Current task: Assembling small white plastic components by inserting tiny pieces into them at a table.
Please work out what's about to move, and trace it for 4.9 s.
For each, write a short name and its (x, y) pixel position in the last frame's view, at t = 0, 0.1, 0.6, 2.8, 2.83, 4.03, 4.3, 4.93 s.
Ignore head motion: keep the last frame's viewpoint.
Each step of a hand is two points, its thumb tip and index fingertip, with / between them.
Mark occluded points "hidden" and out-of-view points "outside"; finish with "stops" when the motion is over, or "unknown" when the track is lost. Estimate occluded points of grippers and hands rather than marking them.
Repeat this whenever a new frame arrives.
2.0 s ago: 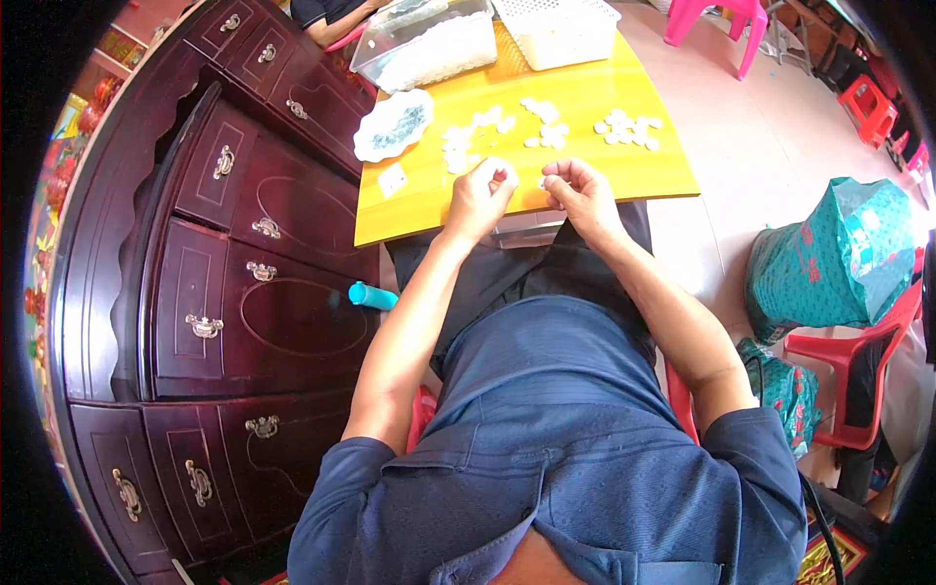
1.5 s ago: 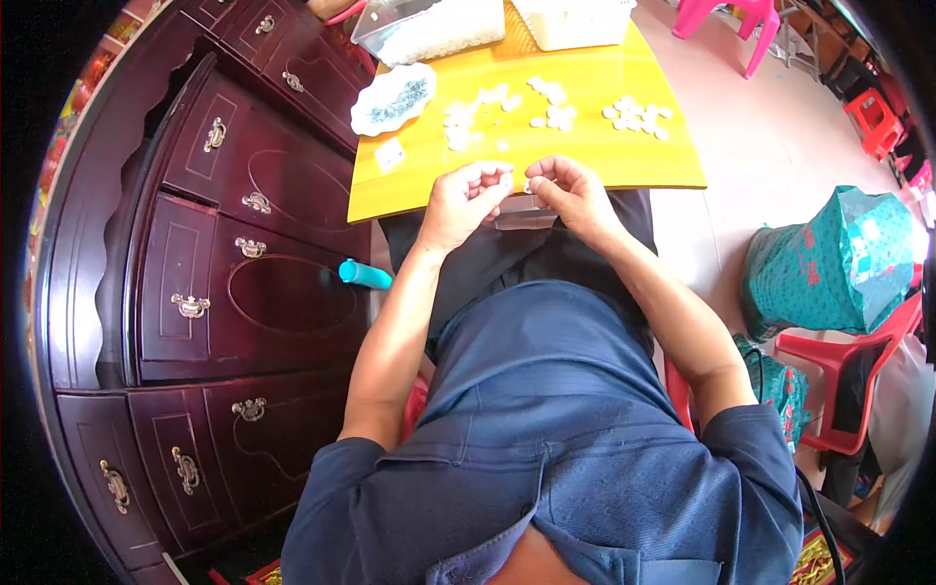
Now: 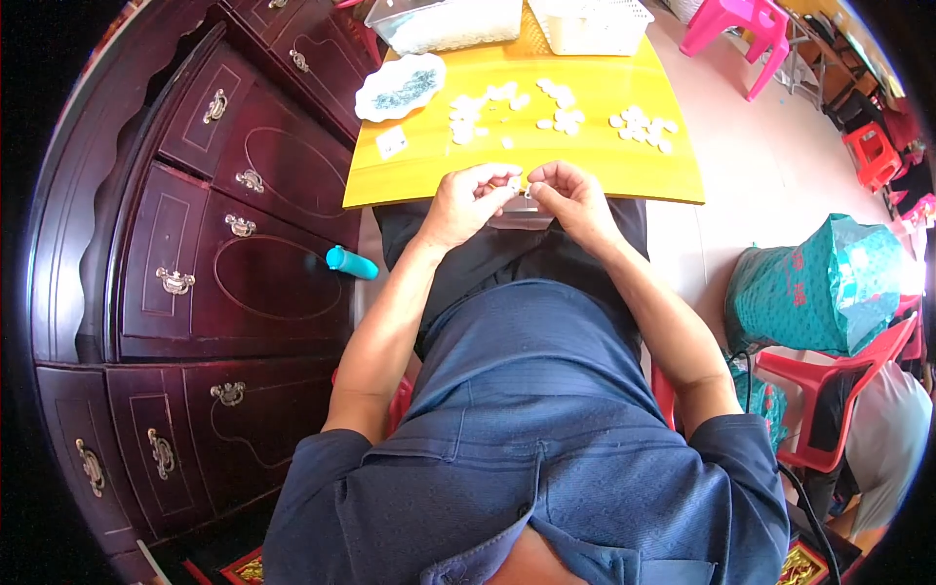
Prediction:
left hand: (513, 189)/(518, 173) (513, 190)/(518, 173) (522, 191)/(524, 178) (522, 201)/(521, 187) (522, 201)/(521, 187) (492, 170)/(488, 152) (507, 152)/(504, 144) (497, 155)/(493, 150)
right hand: (532, 186)/(529, 181) (533, 187)/(529, 181) (532, 186)/(530, 183) (527, 188)/(533, 183) (528, 188)/(534, 183) (614, 145)/(613, 142) (634, 134)/(635, 132) (506, 117)/(507, 116)

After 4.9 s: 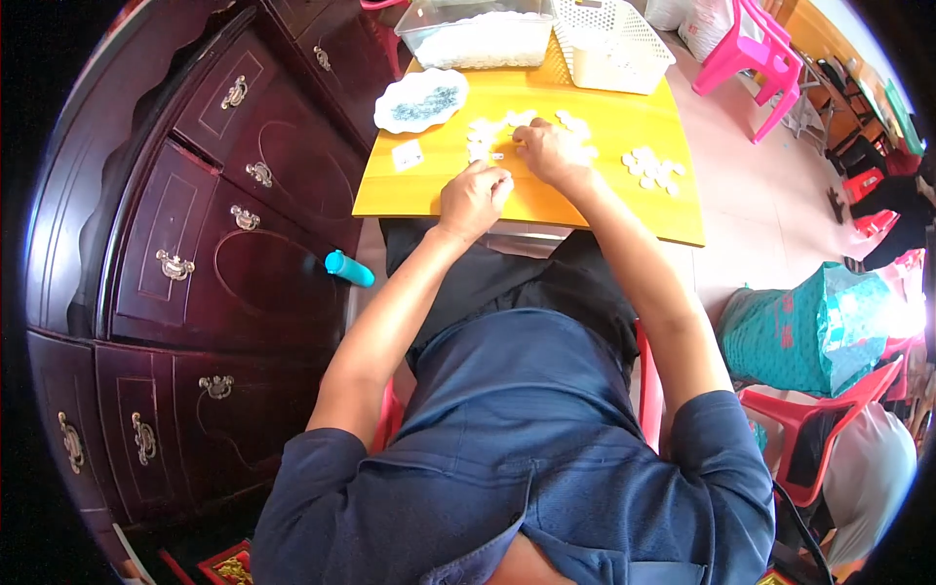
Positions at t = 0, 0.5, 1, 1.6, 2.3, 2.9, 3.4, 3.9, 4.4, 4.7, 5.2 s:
left hand: (508, 182)/(504, 176) (501, 184)/(493, 172) (505, 200)/(500, 193) (505, 203)/(500, 198) (508, 206)/(501, 201) (505, 202)/(504, 207) (503, 202)/(500, 203) (501, 206)/(502, 205) (498, 206)/(497, 211) stops
right hand: (519, 145)/(520, 144) (519, 155)/(527, 153) (513, 193)/(516, 210) (516, 200)/(517, 212) (516, 202)/(519, 218) (516, 205)/(520, 203) (514, 198)/(513, 211) stops

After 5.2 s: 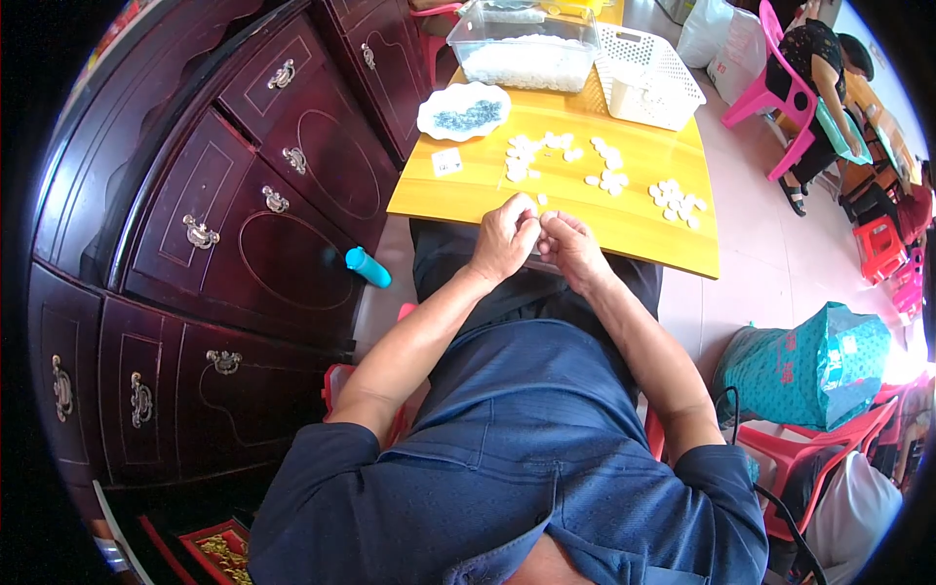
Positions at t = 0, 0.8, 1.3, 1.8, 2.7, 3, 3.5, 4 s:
left hand: (532, 220)/(529, 219) (533, 212)/(529, 215) (515, 199)/(513, 206) (516, 201)/(513, 207) (517, 202)/(512, 206) (529, 208)/(524, 212) (540, 229)/(536, 229) (563, 213)/(560, 211)
right hand: (544, 217)/(540, 227) (555, 185)/(560, 189) (556, 159)/(562, 159) (540, 197)/(554, 195) (537, 198)/(551, 192) (551, 191)/(553, 196) (543, 212)/(543, 215) (576, 204)/(570, 207)

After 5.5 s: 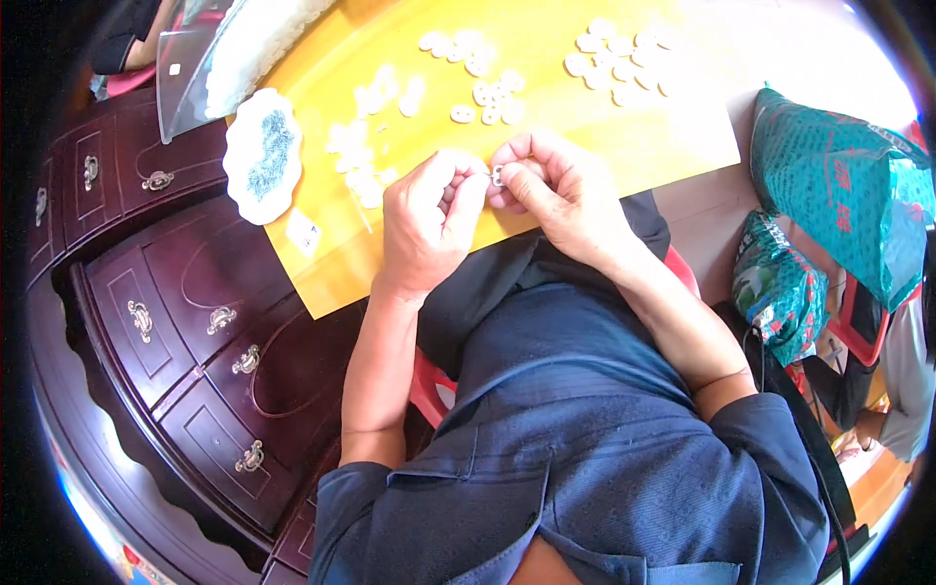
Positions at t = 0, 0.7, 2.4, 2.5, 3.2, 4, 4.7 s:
small white plastic insert: (499, 174) (524, 151) (521, 159) (520, 159) (518, 173) (509, 178) hidden
white oval plastic shell: (462, 113) (461, 115) (502, 153) (504, 152) (509, 161) (510, 167) hidden
left hand: (478, 174)/(477, 177) (456, 136)/(454, 124) (499, 162)/(499, 146) (499, 161)/(499, 145) (530, 184)/(514, 135) (513, 178)/(510, 147) (513, 170)/(510, 146)
right hand: (507, 167)/(497, 172) (531, 145)/(519, 143) (527, 151)/(519, 150) (527, 152)/(519, 150) (524, 155)/(513, 158) (530, 151)/(516, 169) (526, 152)/(516, 169)

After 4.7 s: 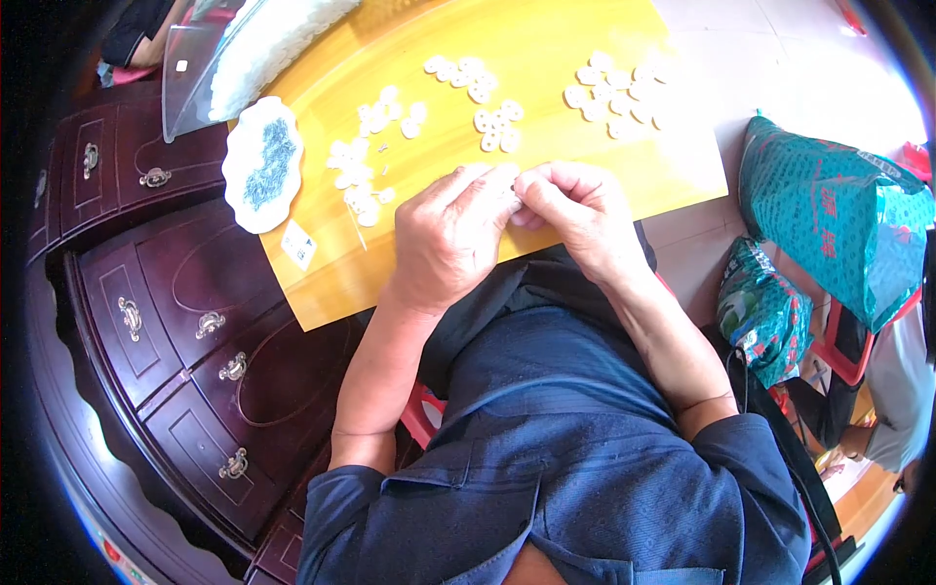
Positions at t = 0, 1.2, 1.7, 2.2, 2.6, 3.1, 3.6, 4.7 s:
small white plastic insert: (385, 195) (385, 195) (385, 195) (385, 195) (382, 189) (404, 202) (430, 217) (438, 218)
left hand: (508, 197)/(507, 173) (384, 163)/(382, 166) (351, 171)/(345, 173) (343, 225)/(344, 219) (344, 220)/(341, 213) (354, 225)/(352, 219) (409, 211)/(415, 206) (419, 212)/(407, 193)
right hand: (522, 180)/(511, 196) (615, 113)/(624, 116) (461, 169)/(464, 163) (395, 191)/(400, 184) (391, 190)/(394, 183) (409, 207)/(413, 197) (439, 217)/(435, 208) (445, 215)/(452, 205)

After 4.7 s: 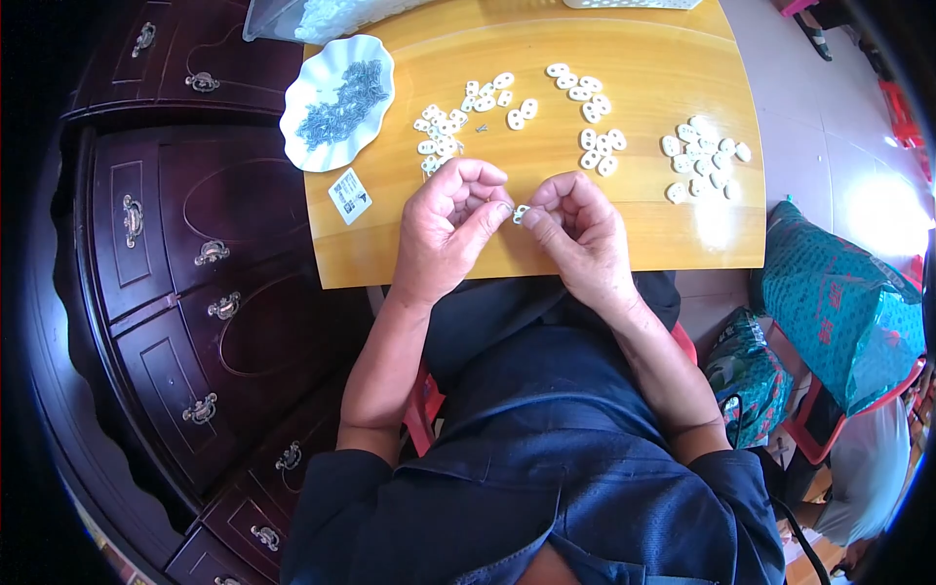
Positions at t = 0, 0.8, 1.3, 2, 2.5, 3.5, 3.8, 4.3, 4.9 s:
small white plastic insert: (521, 215) (522, 214) (557, 189) (562, 185) (568, 183) (574, 182) (560, 194) (553, 201) (551, 201)
white oval plastic shell: (515, 118) (515, 118) (515, 118) (513, 148) (512, 171) (532, 195) (524, 189) (533, 191) (541, 198)
left hand: (504, 204)/(498, 182) (510, 205)/(506, 185) (501, 138)/(498, 114) (513, 137)/(510, 136) (512, 177)/(514, 158) (539, 204)/(545, 185) (531, 205)/(529, 172) (539, 210)/(535, 174) (544, 210)/(549, 184)
right hand: (526, 215)/(536, 207) (528, 212)/(540, 205) (564, 191)/(579, 184) (570, 186)/(585, 179) (576, 183)/(591, 175) (586, 183)/(598, 174) (569, 193)/(580, 185) (560, 201)/(570, 191) (559, 203)/(558, 185)

